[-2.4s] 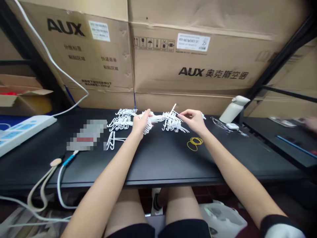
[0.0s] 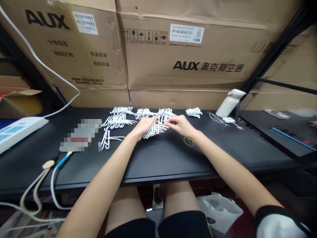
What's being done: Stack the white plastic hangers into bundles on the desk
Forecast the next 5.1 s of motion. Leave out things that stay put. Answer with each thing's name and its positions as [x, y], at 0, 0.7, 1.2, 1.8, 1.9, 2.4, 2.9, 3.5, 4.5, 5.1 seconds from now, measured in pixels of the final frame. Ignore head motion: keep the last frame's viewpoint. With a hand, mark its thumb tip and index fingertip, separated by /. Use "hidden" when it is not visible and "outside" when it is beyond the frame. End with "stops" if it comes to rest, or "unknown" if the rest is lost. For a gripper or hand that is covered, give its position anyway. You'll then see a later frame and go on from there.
right hand: [165, 125]/[167, 128] [163, 125]/[167, 129] [164, 124]/[169, 130] [163, 124]/[167, 130] [163, 125]/[167, 131] [161, 127]/[167, 133] [158, 135]/[160, 135] [159, 130]/[161, 132] stops

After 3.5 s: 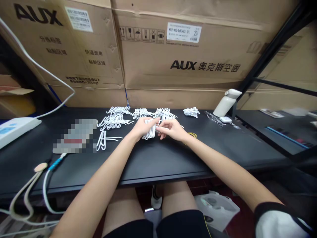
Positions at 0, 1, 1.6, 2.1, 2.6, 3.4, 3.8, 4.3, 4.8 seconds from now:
bundle of white plastic hangers: [150, 130] [150, 130] [150, 130] [141, 119] [125, 110] [138, 117] [149, 127] stops
white plastic hanger: [105, 139] [105, 139] [105, 139] [105, 139] [123, 135] [148, 130] [164, 108] [160, 114] [159, 117]
white plastic hanger: [101, 140] [101, 140] [101, 140] [101, 140] [101, 140] [141, 130] hidden hidden hidden
left hand: [160, 119]/[159, 126] [159, 120]/[158, 125] [159, 119]/[159, 126] [143, 107]/[148, 113] [123, 96]/[131, 100] [138, 106]/[142, 110] [158, 116]/[157, 122] stops
right hand: [156, 130]/[158, 132] [155, 129]/[159, 133] [155, 129]/[158, 133] [148, 140]/[148, 140] [114, 138]/[111, 131] [153, 128]/[154, 130] [167, 110]/[168, 111] [164, 117]/[164, 119] [163, 120]/[163, 122]

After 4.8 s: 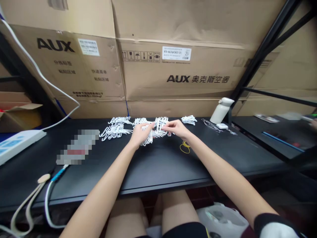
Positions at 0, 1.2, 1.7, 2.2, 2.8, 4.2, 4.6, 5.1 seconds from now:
white plastic hanger: [158, 126] [156, 131] [154, 131] [153, 131] [154, 130] [153, 129] stops

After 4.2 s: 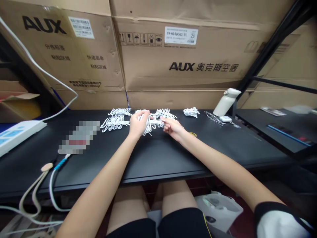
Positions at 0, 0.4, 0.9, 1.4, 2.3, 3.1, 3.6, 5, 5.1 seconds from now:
right hand: [159, 117]/[163, 120] [160, 117]/[167, 121] [160, 117]/[165, 120] [160, 118]/[167, 123] [160, 119]/[160, 122] [156, 123]/[157, 126] [156, 124]/[155, 126] stops

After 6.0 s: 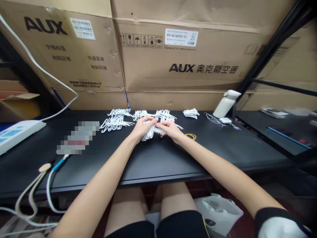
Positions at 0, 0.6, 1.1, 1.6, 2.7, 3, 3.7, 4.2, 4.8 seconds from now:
bundle of white plastic hangers: [150, 130] [150, 131] [136, 120] [139, 123] [145, 127] [145, 127] [145, 127] [145, 127] [147, 129]
white plastic hanger: hidden hidden [142, 130] [146, 130] [156, 122] [153, 123] [153, 124] [153, 123] hidden
left hand: [158, 119]/[157, 123] [159, 121]/[158, 123] [140, 110]/[140, 112] [142, 114]/[141, 116] [152, 119]/[152, 122] [151, 118]/[151, 121] [151, 116]/[150, 119] [150, 115]/[149, 118] [156, 117]/[153, 120]
right hand: [154, 124]/[156, 130] [154, 125]/[155, 130] [155, 122]/[154, 129] [149, 137]/[151, 138] [160, 121]/[161, 124] [158, 125]/[159, 128] [158, 123]/[159, 125] [158, 122]/[159, 124] [158, 123]/[155, 125]

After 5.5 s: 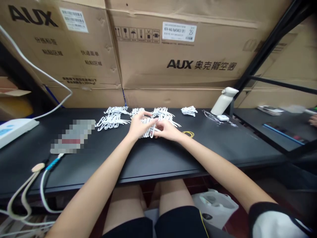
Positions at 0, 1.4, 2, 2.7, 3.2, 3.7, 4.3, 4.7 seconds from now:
right hand: [151, 133]/[154, 134] [154, 130]/[152, 130] [149, 133]/[150, 115] [148, 133]/[148, 115] [154, 125]/[153, 124] stops

